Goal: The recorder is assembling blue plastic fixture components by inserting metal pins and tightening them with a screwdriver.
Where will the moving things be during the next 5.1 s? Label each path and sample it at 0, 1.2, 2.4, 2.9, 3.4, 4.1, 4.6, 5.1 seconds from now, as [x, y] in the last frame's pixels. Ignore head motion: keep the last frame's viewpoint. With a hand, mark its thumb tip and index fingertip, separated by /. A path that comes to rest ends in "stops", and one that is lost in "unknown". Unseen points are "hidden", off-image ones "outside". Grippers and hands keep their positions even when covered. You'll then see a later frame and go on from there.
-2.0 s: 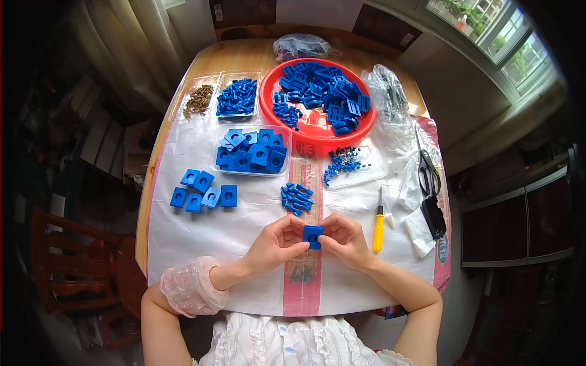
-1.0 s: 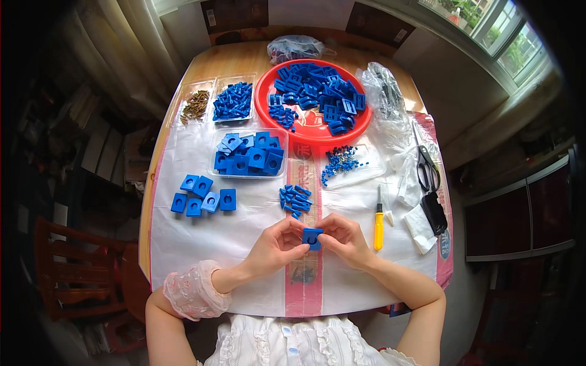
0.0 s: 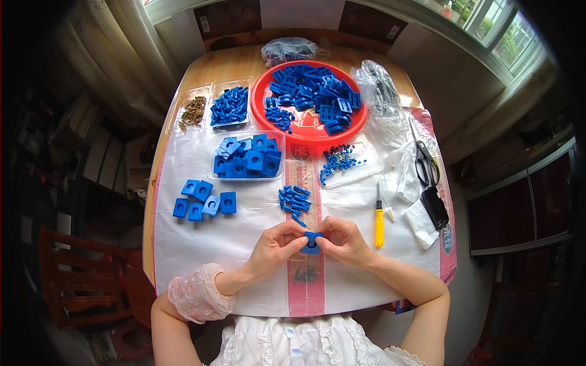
left hand: [305, 240]/[308, 236] [306, 241]/[308, 240] [306, 242]/[307, 239] [304, 242]/[306, 239] [304, 242]/[307, 237] [304, 243]/[306, 239] [305, 243]/[306, 238] [309, 247]/[311, 224]

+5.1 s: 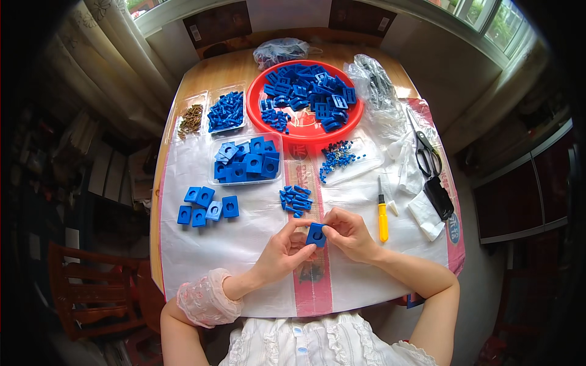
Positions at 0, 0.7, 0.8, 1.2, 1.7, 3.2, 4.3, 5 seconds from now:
left hand: [313, 246]/[314, 223] [313, 248]/[318, 222] [313, 248]/[318, 222] [311, 248]/[316, 223] [312, 250]/[317, 223] [316, 255]/[311, 239] [315, 250]/[309, 229] [315, 250]/[307, 241]

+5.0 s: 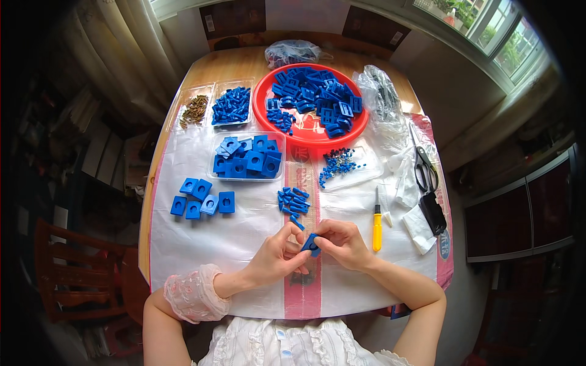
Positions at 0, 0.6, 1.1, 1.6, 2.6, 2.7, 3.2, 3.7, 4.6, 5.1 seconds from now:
left hand: [308, 254]/[300, 244] [308, 254]/[300, 243] [308, 254]/[300, 243] [308, 256]/[300, 243] [301, 239]/[304, 230] [296, 234]/[302, 230] [295, 232]/[304, 234] [297, 235]/[308, 239] [305, 245]/[311, 230] [306, 247]/[311, 231]
right hand: [316, 240]/[311, 238] [315, 241]/[311, 238] [316, 241]/[310, 238] [317, 241]/[310, 238] [309, 255]/[310, 225] [311, 254]/[310, 226] [310, 258]/[309, 230] [312, 258]/[308, 232] [313, 246]/[314, 229] [317, 240]/[317, 235]

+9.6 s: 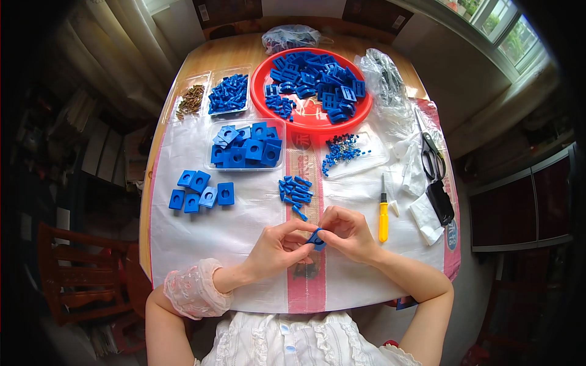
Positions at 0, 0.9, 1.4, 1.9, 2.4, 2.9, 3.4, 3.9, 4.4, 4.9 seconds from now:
blue square plastic fixture with round hole: [317, 239] [316, 240] [317, 240] [316, 230] [315, 232] [316, 234] [315, 238] [314, 238] [302, 214] [285, 223]
left hand: [310, 248]/[317, 230] [308, 249]/[317, 232] [310, 248]/[318, 232] [307, 239]/[311, 220] [307, 241]/[314, 219] [309, 242]/[315, 221] [308, 237]/[315, 224] [307, 235]/[313, 224] [292, 209]/[299, 203] [284, 225]/[285, 210]
right hand: [319, 234]/[321, 231] [320, 235]/[323, 234] [320, 235]/[323, 234] [322, 229]/[320, 221] [322, 231]/[319, 226] [322, 232]/[319, 228] [319, 234]/[319, 233] [321, 232]/[318, 232] [332, 216]/[321, 217] [330, 216]/[320, 216]

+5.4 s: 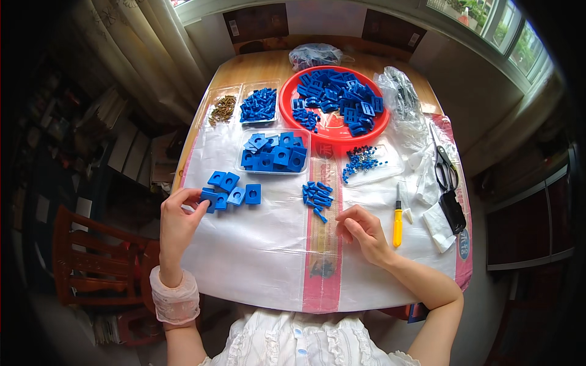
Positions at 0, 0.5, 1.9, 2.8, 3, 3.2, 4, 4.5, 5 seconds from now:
blue square plastic fixture with round hole: [209, 200] [204, 218] [208, 205] stops
left hand: [206, 203]/[203, 193] [201, 215]/[200, 213] unknown

